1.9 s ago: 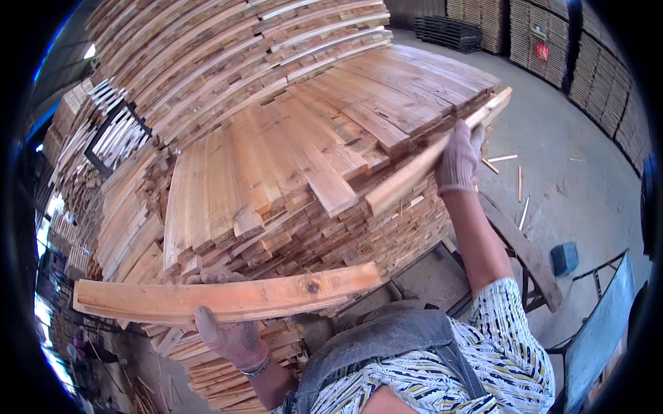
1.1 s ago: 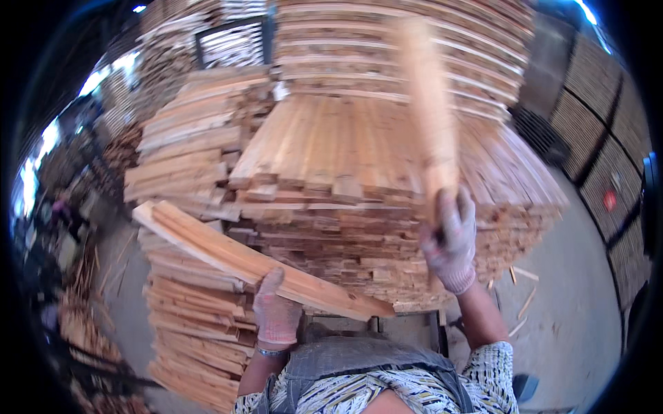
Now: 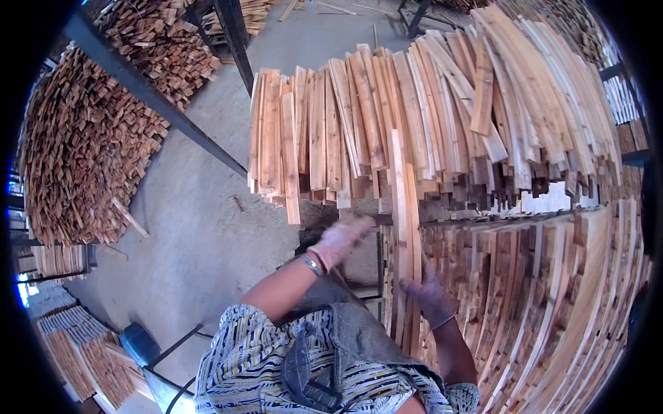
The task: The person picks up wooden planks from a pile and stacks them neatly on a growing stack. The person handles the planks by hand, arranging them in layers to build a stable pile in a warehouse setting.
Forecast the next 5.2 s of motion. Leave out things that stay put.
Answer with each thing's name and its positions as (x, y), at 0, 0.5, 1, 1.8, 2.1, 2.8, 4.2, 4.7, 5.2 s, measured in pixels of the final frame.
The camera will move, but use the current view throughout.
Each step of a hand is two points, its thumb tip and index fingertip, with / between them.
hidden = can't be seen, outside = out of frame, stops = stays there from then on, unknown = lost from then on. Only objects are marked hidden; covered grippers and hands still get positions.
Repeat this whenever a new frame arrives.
bunch of wooden planks: (402, 238) (373, 209) (401, 172) hidden hidden hidden (598, 260) (600, 273) (603, 262)
wooden plank: (414, 254) (388, 218) (428, 212) hidden hidden outside (571, 374) (559, 388) (563, 384)
wooden plank: (290, 160) (297, 136) (409, 165) hidden hidden hidden hidden hidden hidden
left hand: (363, 232)/(360, 214) (312, 185)/(301, 182) (421, 260)/(418, 236) unknown
right hand: (401, 283)/(412, 254) (374, 258)/(400, 233) (413, 286)/(441, 244) unknown

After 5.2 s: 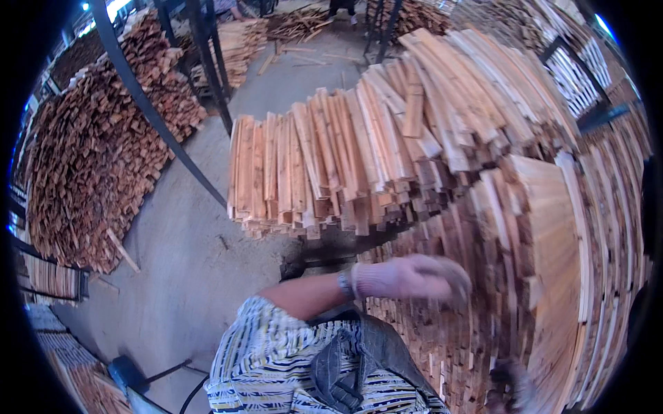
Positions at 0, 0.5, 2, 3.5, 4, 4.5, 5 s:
bunch of wooden planks: (247, 171) (243, 148) (256, 129) (342, 150) hidden hidden hidden
bunch of wooden planks: hidden hidden (250, 141) (309, 157) (621, 154) hidden hidden
left hand: (444, 297)/(466, 274) (248, 189)/(223, 195) (253, 148)/(253, 154) (327, 187)/(322, 170) unknown
right hand: (493, 397)/(507, 362) (351, 294)/(361, 286) (268, 165)/(274, 172) (339, 217)/(355, 196) (619, 332)/(632, 288) unknown

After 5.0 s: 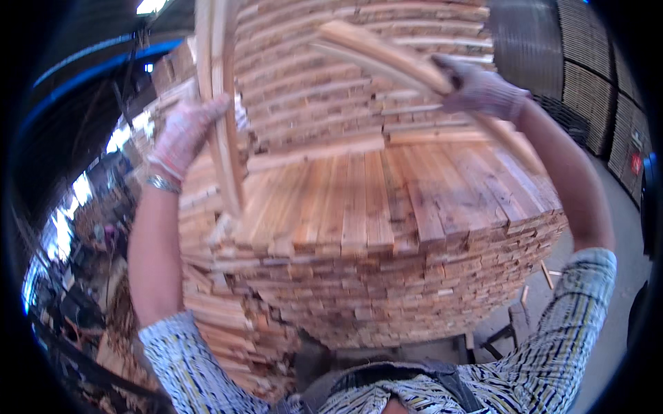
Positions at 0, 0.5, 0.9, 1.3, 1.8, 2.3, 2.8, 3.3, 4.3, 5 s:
bunch of wooden planks: (435, 83) (464, 209) (482, 202) (481, 195) (490, 228) stops
bunch of wooden planks: (218, 103) (314, 231) (312, 219) (324, 212) (311, 217) stops
left hand: (227, 101)/(223, 88) (310, 263)/(311, 223) (312, 240)/(313, 207) (320, 225)/(320, 194) (323, 249)/(299, 216) (274, 401)/(275, 400) (256, 403)/(258, 401) (272, 398)/(274, 396) (271, 390)/(269, 386) (353, 340)/(354, 336)
right hand: (444, 103)/(434, 55) (490, 232)/(475, 187) (484, 222)/(474, 193) (511, 208)/(490, 180) (409, 307)/(389, 293) (260, 368)/(261, 371) (186, 358)/(182, 366) (199, 374)/(189, 367) (202, 378)/(190, 370) (364, 332)/(361, 331)

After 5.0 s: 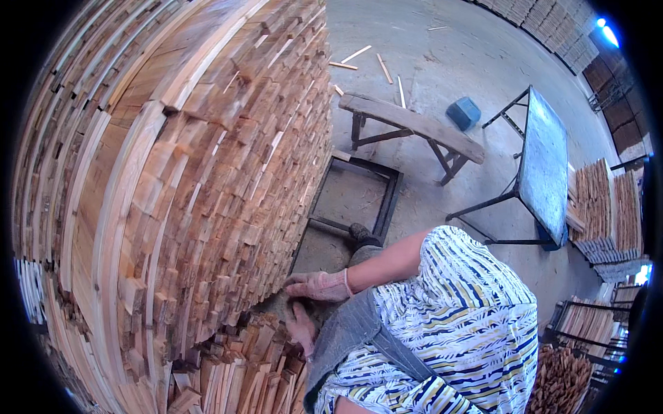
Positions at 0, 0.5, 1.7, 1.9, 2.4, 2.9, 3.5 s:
left hand: (295, 302)/(291, 297) (301, 205)/(303, 205) (374, 185)/(379, 184) (382, 177)/(387, 177) (477, 97)/(477, 100) (448, 51)/(449, 53) (426, 16)/(427, 19)
right hand: (288, 292)/(286, 291) (305, 184)/(300, 188) (398, 173)/(389, 176) (410, 162)/(401, 169) (487, 92)/(486, 91) (461, 57)/(457, 55) (433, 16)/(427, 15)

